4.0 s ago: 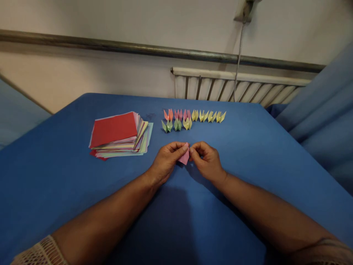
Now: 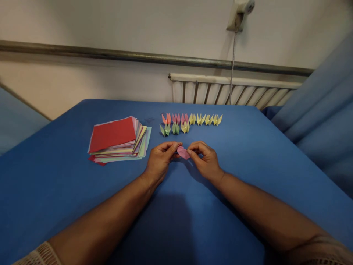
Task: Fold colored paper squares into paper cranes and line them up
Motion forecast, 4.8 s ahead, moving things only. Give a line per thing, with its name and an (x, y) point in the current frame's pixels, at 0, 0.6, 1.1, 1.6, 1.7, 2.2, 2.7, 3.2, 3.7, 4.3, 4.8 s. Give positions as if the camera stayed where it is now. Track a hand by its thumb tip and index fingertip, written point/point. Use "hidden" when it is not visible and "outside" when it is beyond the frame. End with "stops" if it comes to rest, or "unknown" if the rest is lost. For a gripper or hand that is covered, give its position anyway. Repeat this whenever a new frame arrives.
left hand: (179, 144)/(181, 145) (181, 146)/(179, 147) (181, 147)/(181, 150) (185, 151)/(186, 150) (187, 152)/(186, 151) (184, 151)/(187, 149) (185, 154)/(190, 150) (185, 154)/(190, 151) (185, 155)/(190, 151) (185, 152)/(187, 150) (184, 150)/(186, 150)

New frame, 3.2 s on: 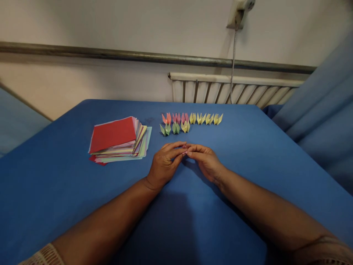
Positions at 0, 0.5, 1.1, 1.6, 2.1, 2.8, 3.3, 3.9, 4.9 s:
pink origami paper crane: (186, 149) (186, 149) (184, 149) (185, 154) (185, 156) (185, 160) (184, 160) (184, 156) (184, 148)
left hand: (185, 154)/(190, 151) (186, 155)/(190, 151) (186, 152)/(187, 150) (185, 150)/(187, 149) (186, 152)/(186, 151) (186, 152)/(186, 153) (187, 152)/(185, 154) (184, 148)/(183, 149) (186, 152)/(183, 148)
right hand: (187, 153)/(189, 155) (188, 153)/(189, 155) (186, 153)/(186, 153) (187, 152)/(186, 152) (188, 151)/(188, 155) (188, 152)/(189, 156) (187, 152)/(189, 157) (186, 151)/(188, 152) (185, 153)/(188, 147)

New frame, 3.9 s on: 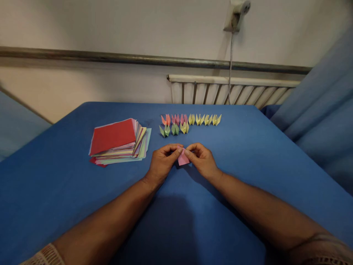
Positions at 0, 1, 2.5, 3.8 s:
pink origami paper crane: (183, 157) (183, 148) (186, 146) (187, 151)

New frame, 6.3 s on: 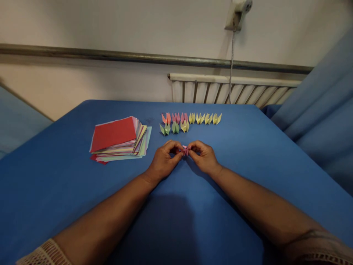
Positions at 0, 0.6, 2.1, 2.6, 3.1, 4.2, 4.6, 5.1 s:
pink origami paper crane: (185, 151) (186, 151) (184, 152) (186, 154) (187, 155) (183, 158) (187, 153) (184, 153)
left hand: (185, 153)/(184, 151) (186, 154)/(187, 152) (180, 146)/(179, 146) (180, 144)/(180, 142) (187, 156)/(185, 149) (185, 150)/(182, 153) (185, 153)/(186, 144) (185, 149)/(183, 152)
right hand: (188, 151)/(188, 151) (188, 151)/(187, 151) (199, 137)/(191, 145) (187, 148)/(189, 147) (186, 151)/(187, 146) (186, 151)/(188, 150) (193, 145)/(195, 146) (193, 146)/(194, 145)

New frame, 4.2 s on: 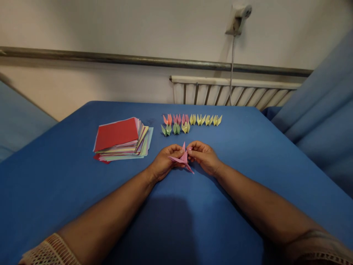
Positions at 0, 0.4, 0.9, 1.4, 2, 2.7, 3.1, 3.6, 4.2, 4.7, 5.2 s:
pink origami paper crane: (184, 158) (188, 154) (185, 153) (186, 153) (186, 153) (186, 153) (188, 155) (190, 156) (188, 153) (185, 152) (188, 150)
left hand: (186, 151)/(183, 153) (186, 153)/(187, 144) (186, 150)/(184, 152) (187, 153)/(185, 151) (188, 153)/(182, 148) (188, 152)/(186, 150) (191, 155)/(187, 155) (192, 157)/(189, 157) (186, 150)/(184, 155) (185, 148)/(182, 152) (186, 151)/(185, 141)
right hand: (187, 152)/(189, 150) (194, 145)/(196, 146) (194, 146)/(195, 146) (192, 146)/(191, 146) (188, 148)/(190, 149) (190, 147)/(189, 147) (193, 143)/(193, 148) (193, 142)/(193, 151) (188, 147)/(191, 153) (188, 148)/(189, 151) (190, 146)/(192, 150)

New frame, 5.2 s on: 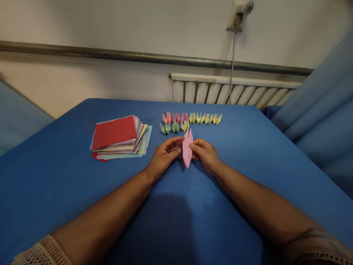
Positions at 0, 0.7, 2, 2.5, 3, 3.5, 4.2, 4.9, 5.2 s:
pink origami paper crane: (188, 149) (186, 153) (186, 150) (185, 147) (184, 143) (186, 142) (181, 141) stops
left hand: (185, 150)/(185, 140) (186, 149)/(179, 146) (184, 148)/(179, 141) (182, 150)/(184, 146) (185, 149)/(179, 143) (187, 151)/(184, 150) stops
right hand: (189, 144)/(191, 148) (185, 149)/(191, 153) (188, 148)/(191, 143) (190, 147)/(187, 145) (185, 149)/(190, 143) (186, 147)/(189, 152) (185, 150)/(183, 150) (188, 148)/(189, 148) (186, 150)/(182, 148)

